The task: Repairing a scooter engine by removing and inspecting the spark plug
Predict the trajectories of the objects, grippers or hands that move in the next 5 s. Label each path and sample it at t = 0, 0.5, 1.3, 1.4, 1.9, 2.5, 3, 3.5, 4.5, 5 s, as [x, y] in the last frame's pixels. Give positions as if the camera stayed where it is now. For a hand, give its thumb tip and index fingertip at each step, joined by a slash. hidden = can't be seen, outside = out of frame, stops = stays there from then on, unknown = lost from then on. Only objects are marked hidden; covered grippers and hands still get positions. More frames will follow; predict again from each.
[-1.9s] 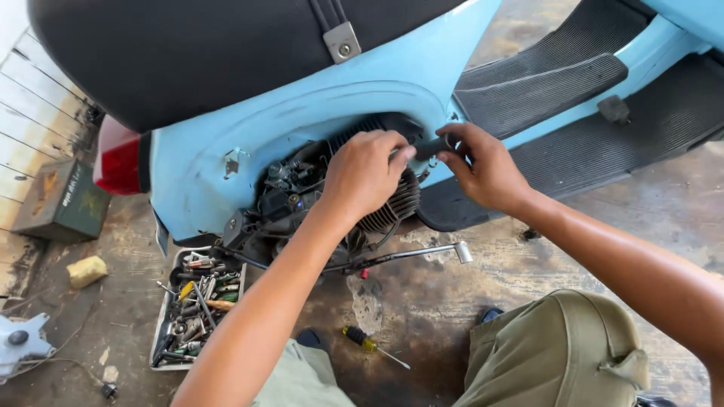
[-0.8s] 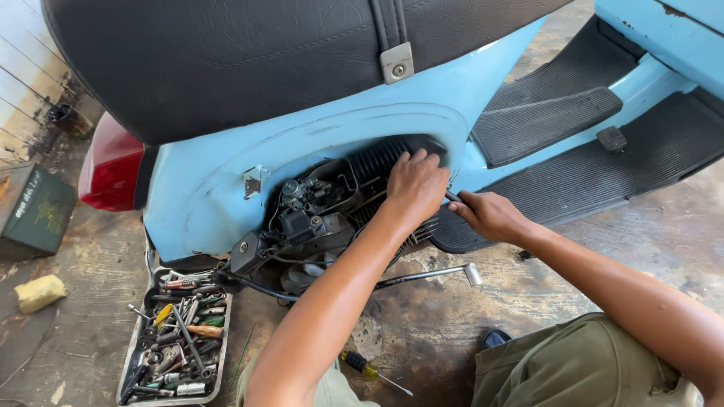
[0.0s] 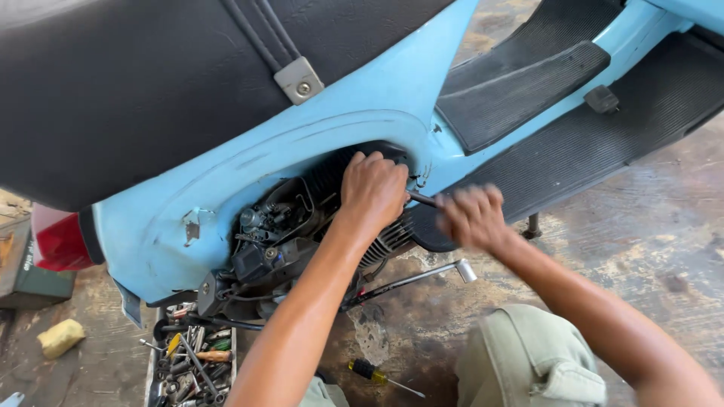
dark T-shaped spark plug wrench: [424, 199] [424, 198] [429, 194] [427, 177] [417, 181] [417, 180] [417, 181] [426, 178] [377, 271] [386, 283]
left hand: [403, 197]/[395, 184] [400, 193]/[393, 184] [402, 194]/[393, 178] [403, 195]/[394, 178] [405, 195]/[393, 177] [403, 192]/[393, 178] [407, 194]/[395, 184] [413, 184]/[400, 171] [350, 232]/[354, 228] [366, 246]/[370, 240]
right hand: [437, 217]/[441, 196] [432, 226]/[437, 196] [448, 179]/[454, 163] [435, 196]/[442, 172] [429, 176]/[429, 170] [433, 178]/[429, 172] [426, 187]/[430, 177] [435, 184]/[441, 179] [386, 201]/[399, 199] [394, 201]/[400, 197]

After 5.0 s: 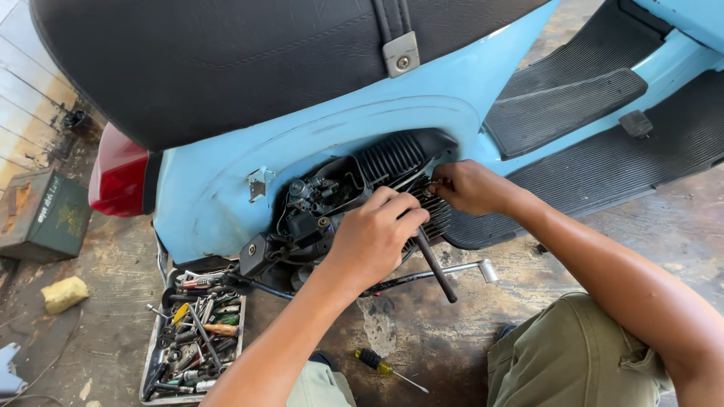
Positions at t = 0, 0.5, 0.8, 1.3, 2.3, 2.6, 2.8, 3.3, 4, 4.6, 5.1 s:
dark T-shaped spark plug wrench: [431, 259] [434, 260] [432, 260] [433, 263] [434, 269] [433, 268] [432, 268] [434, 272] stops
left hand: [416, 223]/[420, 217] [422, 224]/[424, 224] [419, 225]/[422, 222] [422, 226]/[423, 225] [426, 232]/[426, 230] [425, 231]/[425, 229] [425, 231]/[425, 230] [426, 232]/[425, 233] [429, 237]/[428, 238] stops

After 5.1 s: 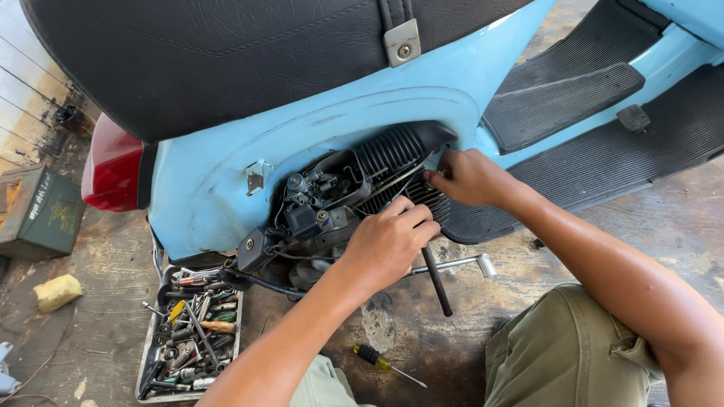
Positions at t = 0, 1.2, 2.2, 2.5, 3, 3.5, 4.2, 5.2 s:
dark T-shaped spark plug wrench: [433, 271] [430, 280] [439, 289] [441, 286] [448, 284] [458, 284] [464, 286] [467, 285]
white ceramic spark plug: [431, 176] [461, 174] [466, 219] [464, 229] stops
left hand: [428, 231]/[425, 234] [401, 223]/[407, 217] [401, 233]/[405, 228] [402, 235]/[406, 231] [403, 237]/[407, 234] [403, 238]/[409, 236] stops
right hand: [430, 179]/[441, 177] [483, 171]/[471, 163] [483, 215]/[470, 208] [482, 225]/[467, 218] [485, 226]/[466, 219] [479, 224]/[464, 216] [473, 218]/[461, 214] [472, 213]/[461, 211]

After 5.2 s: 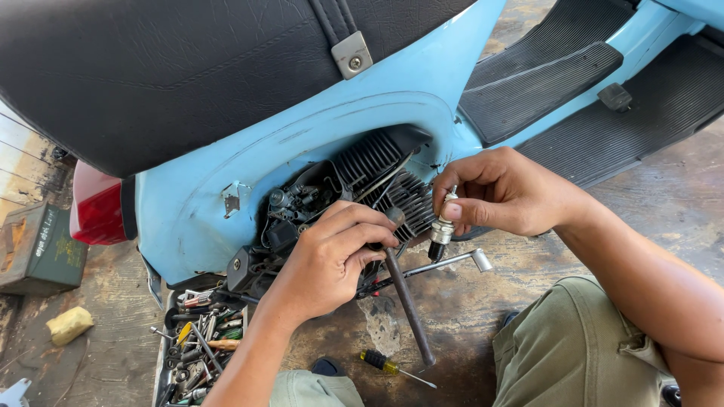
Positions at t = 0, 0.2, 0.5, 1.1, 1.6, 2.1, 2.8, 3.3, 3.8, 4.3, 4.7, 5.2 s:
dark T-shaped spark plug wrench: [404, 296] [404, 299] [404, 303] [416, 314] [441, 331] [423, 321] [428, 338] stops
white ceramic spark plug: [441, 230] [441, 229] [440, 228] [448, 209] [447, 230] [442, 268] [432, 277] [436, 274] [429, 280] [433, 273] [435, 246] [438, 221]
red spark plug cap with black lead: [374, 294] [374, 294] [374, 294] [374, 294] [374, 294] [374, 294] [395, 299] [373, 311] [380, 312] [390, 314] [404, 315] [429, 315]
left hand: [388, 246]/[393, 244] [388, 247]/[393, 245] [389, 248]/[394, 247] [410, 282]/[415, 283] [412, 327]/[419, 327] [399, 321]/[397, 319] [404, 294]/[401, 295] [398, 313]/[396, 318] [361, 295]/[358, 294] [372, 279]/[371, 281] [403, 279]/[393, 272] [406, 269]/[402, 270]
right hand: [447, 212]/[439, 210] [447, 211]/[439, 211] [446, 210]/[438, 208] [457, 197]/[452, 197] [455, 217]/[453, 217] [443, 256]/[440, 254] [429, 269]/[430, 261] [431, 267]/[433, 259] [424, 271]/[426, 265] [425, 261]/[431, 256] [439, 235]/[439, 229] [451, 212]/[444, 209]

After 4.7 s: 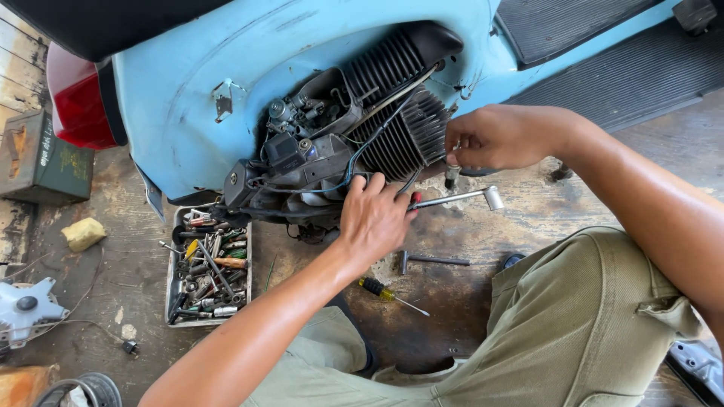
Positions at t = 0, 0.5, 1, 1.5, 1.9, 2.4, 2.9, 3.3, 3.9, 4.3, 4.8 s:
white ceramic spark plug: [451, 172] [458, 142] [457, 118] [462, 103] [441, 107] [414, 133] [436, 169] [435, 181] [425, 182] [412, 154] [418, 158]
red spark plug cap with black lead: [414, 201] [436, 204] [460, 207] [429, 164] [387, 142] [363, 147] [363, 160] [371, 170] [368, 176] [375, 188] [365, 178]
left hand: [411, 208]/[402, 200] [416, 201]/[412, 201] [433, 203]/[433, 182] [410, 175]/[408, 159] [373, 165]/[376, 143] [370, 159]/[380, 157] [372, 183]/[384, 170] [375, 185]/[388, 175] [362, 179]/[394, 190] [369, 188]/[387, 178] [363, 176]/[380, 172]
right hand: [457, 159]/[457, 154] [475, 132]/[467, 130] [475, 122]/[473, 117] [484, 103]/[468, 90] [460, 103]/[437, 90] [432, 128]/[408, 127] [455, 171]/[427, 160] [454, 182]/[431, 169] [442, 183]/[419, 174] [430, 171]/[419, 141] [421, 180]/[414, 149]

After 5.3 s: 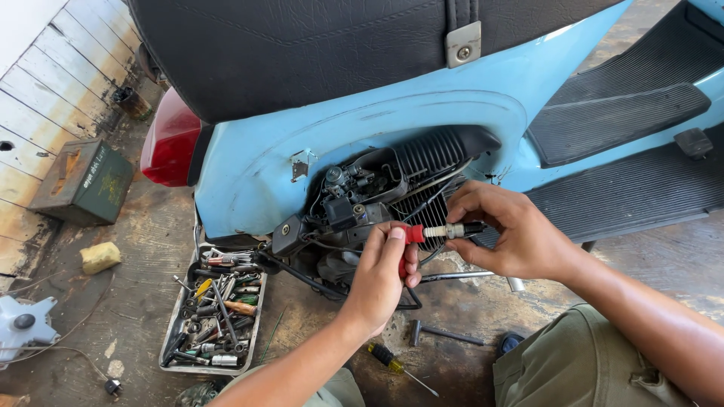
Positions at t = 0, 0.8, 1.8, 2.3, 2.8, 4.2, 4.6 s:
white ceramic spark plug: [454, 231] [452, 235] [443, 174] [439, 148] [454, 154] [466, 172] [492, 148]
red spark plug cap with black lead: [411, 236] [418, 237] [455, 211] [466, 149] [484, 153] [479, 185] [513, 177]
left hand: [400, 233]/[413, 233] [405, 230]/[415, 230] [455, 236]/[435, 214] [480, 207]/[461, 182] [501, 184]/[487, 180] [498, 205]/[485, 202] [416, 216]/[437, 210]
right hand: [452, 249]/[455, 223] [437, 240]/[439, 224] [461, 225]/[473, 214] [478, 156]/[476, 150] [492, 145]/[492, 144] [485, 183]/[487, 180] [518, 156]/[513, 162]

